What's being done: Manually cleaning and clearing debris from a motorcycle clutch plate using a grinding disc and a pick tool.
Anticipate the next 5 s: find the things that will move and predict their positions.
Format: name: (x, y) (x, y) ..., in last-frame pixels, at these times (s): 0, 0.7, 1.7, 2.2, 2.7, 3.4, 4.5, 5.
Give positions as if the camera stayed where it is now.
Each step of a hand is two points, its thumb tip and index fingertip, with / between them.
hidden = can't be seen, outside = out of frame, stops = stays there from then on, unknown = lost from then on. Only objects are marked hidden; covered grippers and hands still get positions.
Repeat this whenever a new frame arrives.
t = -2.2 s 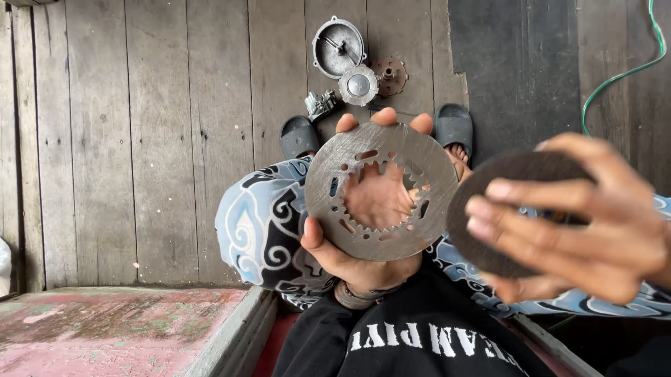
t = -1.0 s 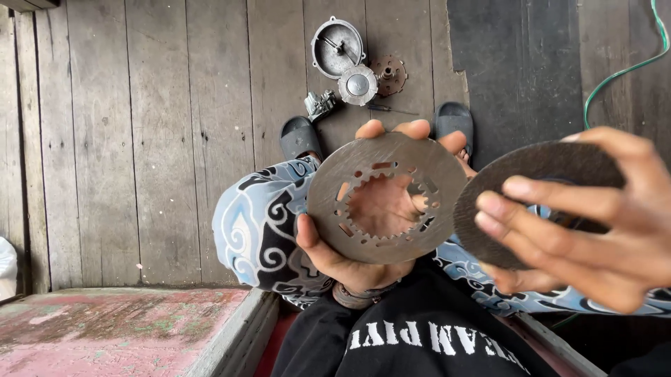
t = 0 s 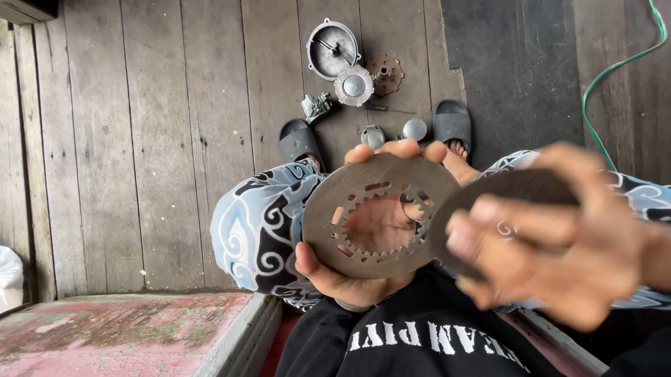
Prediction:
dark grinding disc with blue label: (507, 224) (511, 228) (489, 249) (535, 201) (511, 200) (497, 232) (475, 261) (481, 264)
left hand: (304, 248)/(366, 149) (314, 261)/(374, 159) (310, 258)/(367, 156) (311, 260)/(362, 162) (305, 243)/(352, 154) (306, 241)/(353, 152) (311, 254)/(350, 155) (310, 260)/(348, 162)
right hand: (460, 253)/(458, 246) (462, 258)/(460, 236) (448, 276)/(445, 269) (480, 239)/(471, 211) (460, 235)/(459, 209) (455, 256)/(451, 241) (448, 303)/(437, 277) (455, 304)/(445, 283)

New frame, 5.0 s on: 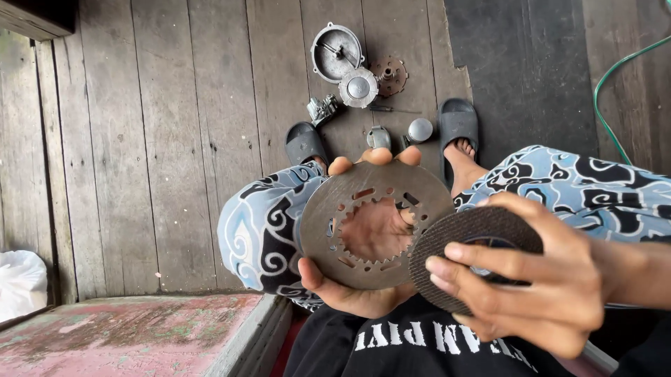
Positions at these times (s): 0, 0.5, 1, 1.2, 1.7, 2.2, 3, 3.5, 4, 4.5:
steel clutch plate with toothed center: (375, 224) (402, 216) (435, 184) (430, 191) (456, 167) (420, 173) (428, 190) (426, 198) (421, 200) (405, 208)
dark grinding disc with blue label: (478, 260) (625, 160) (575, 231) (552, 240) (594, 221) (575, 215) (557, 191) (551, 196) (547, 193) (537, 198)
left hand: (306, 260)/(341, 161) (318, 233)/(407, 137) (367, 179)/(407, 157) (358, 172)/(478, 108) (370, 186)/(421, 162) (339, 191)/(394, 75) (367, 206)/(438, 96) (369, 211)/(438, 109) (360, 217)/(420, 119) (355, 258)/(354, 162)
right hand: (453, 301)/(442, 280) (600, 176)/(610, 152) (648, 261)/(511, 206) (618, 255)/(481, 206) outside/(511, 163) (614, 270)/(519, 209) (507, 243)/(497, 200) (503, 258)/(496, 209) (506, 248)/(493, 207) (494, 253)/(483, 210)

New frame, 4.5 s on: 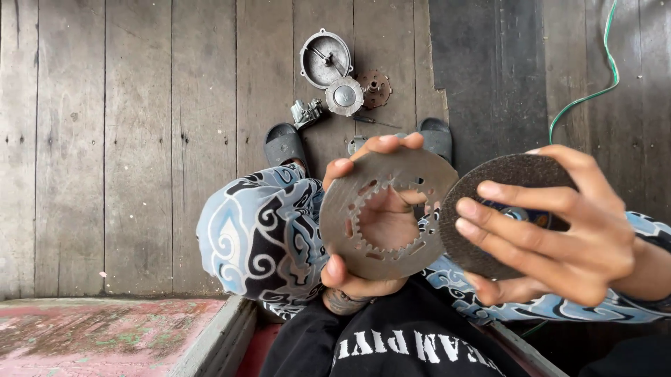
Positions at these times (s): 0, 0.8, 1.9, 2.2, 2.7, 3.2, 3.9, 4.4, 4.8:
steel clutch plate with toothed center: (390, 214) (391, 209) (377, 200) (396, 213) (406, 228) (407, 205) (428, 177) (394, 173) (408, 188)
dark grinding disc with blue label: (512, 216) (484, 266) (492, 227) (499, 246) (511, 244) (545, 201) (550, 244) (539, 249) (486, 224)
left hand: (334, 261)/(344, 162) (334, 241)/(346, 148) (326, 231)/(325, 148) (332, 235)/(362, 148) (343, 261)/(383, 164) (333, 205)/(408, 125) (335, 193)/(410, 80) (334, 205)/(382, 96) (355, 206)/(420, 111)
right hand: (467, 266)/(461, 223) (461, 312)/(445, 279) (473, 283)/(456, 231) (471, 290)/(458, 258) (475, 277)/(461, 255) (529, 274)/(503, 210) (634, 246)/(458, 188) (551, 312)/(491, 256) (452, 265)/(440, 229)

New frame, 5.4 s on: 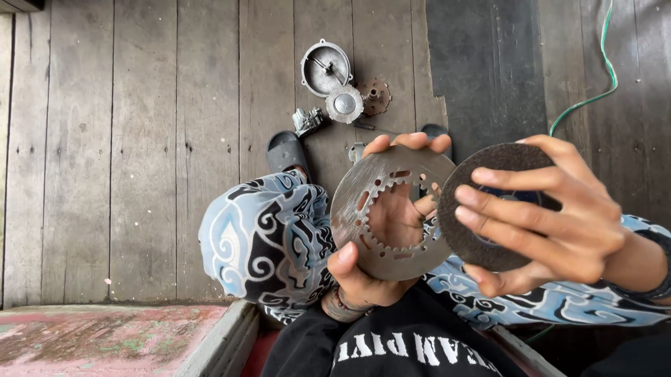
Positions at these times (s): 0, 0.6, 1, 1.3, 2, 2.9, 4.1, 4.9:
steel clutch plate with toothed center: (396, 213) (383, 224) (376, 218) (379, 223) (386, 211) (373, 203) (371, 186) (368, 193)
dark grinding disc with blue label: (503, 207) (467, 263) (484, 213) (474, 243) (489, 223) (490, 208) (459, 206) (455, 257)
left hand: (354, 247)/(385, 139) (348, 286)/(337, 166) (351, 275)/(332, 161) (340, 280)/(343, 160) (345, 257)/(353, 146) (329, 241)/(340, 137) (312, 213)/(325, 138) (306, 228)/(310, 149)
right hand: (467, 259)/(463, 211) (449, 313)/(432, 273) (461, 264)/(451, 220) (454, 288)/(441, 251) (461, 273)/(452, 231) (463, 262)/(454, 220) (437, 259)/(424, 213) (441, 305)/(422, 271)

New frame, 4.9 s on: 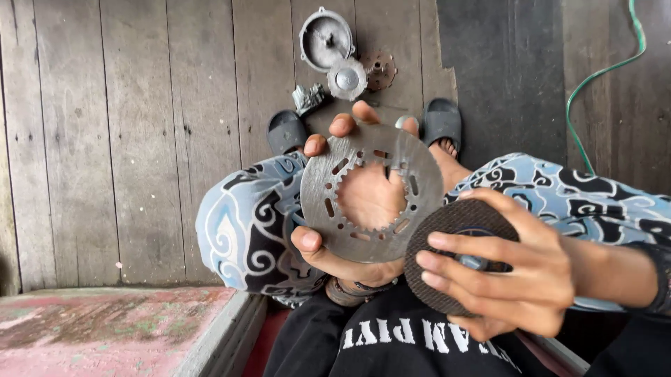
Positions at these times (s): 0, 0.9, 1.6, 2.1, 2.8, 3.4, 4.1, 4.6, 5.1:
steel clutch plate with toothed center: (372, 194) (373, 201) (373, 200) (382, 203) (377, 211) (380, 214) (398, 164) (394, 158) (400, 170)
dark grinding disc with blue label: (464, 259) (493, 222) (501, 221) (489, 229) (480, 216) (510, 168) (518, 155) (526, 144) (522, 171)
left hand: (308, 231)/(311, 148) (309, 236)/(317, 155) (309, 238)/(314, 155) (316, 234)/(328, 155) (312, 240)/(323, 175) (313, 253)/(308, 188) (331, 174)/(354, 84) (327, 178)/(361, 83) (345, 198)/(368, 88)
right hand: (449, 309)/(430, 273) (468, 274)/(454, 232) (471, 269)/(458, 227) (457, 270)/(450, 248) (458, 273)/(443, 223) (496, 221)/(474, 176) unknown

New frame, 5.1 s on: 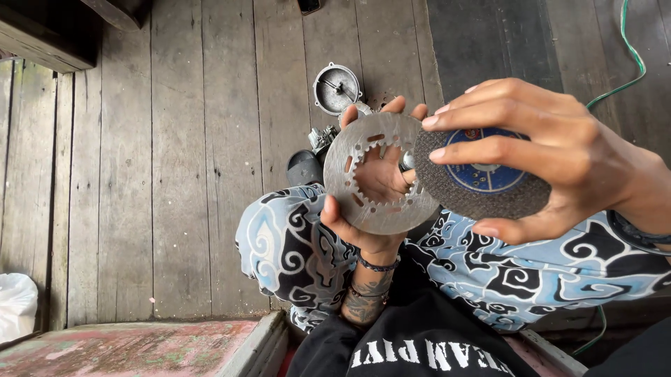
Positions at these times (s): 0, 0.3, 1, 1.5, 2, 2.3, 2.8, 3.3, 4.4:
steel clutch plate with toothed center: (384, 173) (380, 182) (361, 202) (361, 204) (358, 202) (367, 189) (353, 198) (355, 207) (356, 202)
dark grinding disc with blue label: (484, 162) (469, 155) (455, 216) (463, 200) (454, 192) (461, 174) (449, 205) (444, 222) (470, 192)
left hand: (334, 198)/(352, 104) (355, 225)/(338, 123) (372, 264)/(300, 179) (378, 275)/(291, 188) (383, 262)/(300, 170) (338, 231)/(320, 144) (339, 245)/(289, 196) (345, 245)/(291, 195) (337, 245)/(294, 191)
right hand: (479, 216)/(447, 158) (455, 214)/(429, 165) (454, 272)/(423, 225) (454, 270)/(428, 225) (443, 253)/(423, 208) (434, 235)/(421, 187) (427, 265)/(415, 225) (425, 272)/(419, 239) (445, 243)/(438, 202)

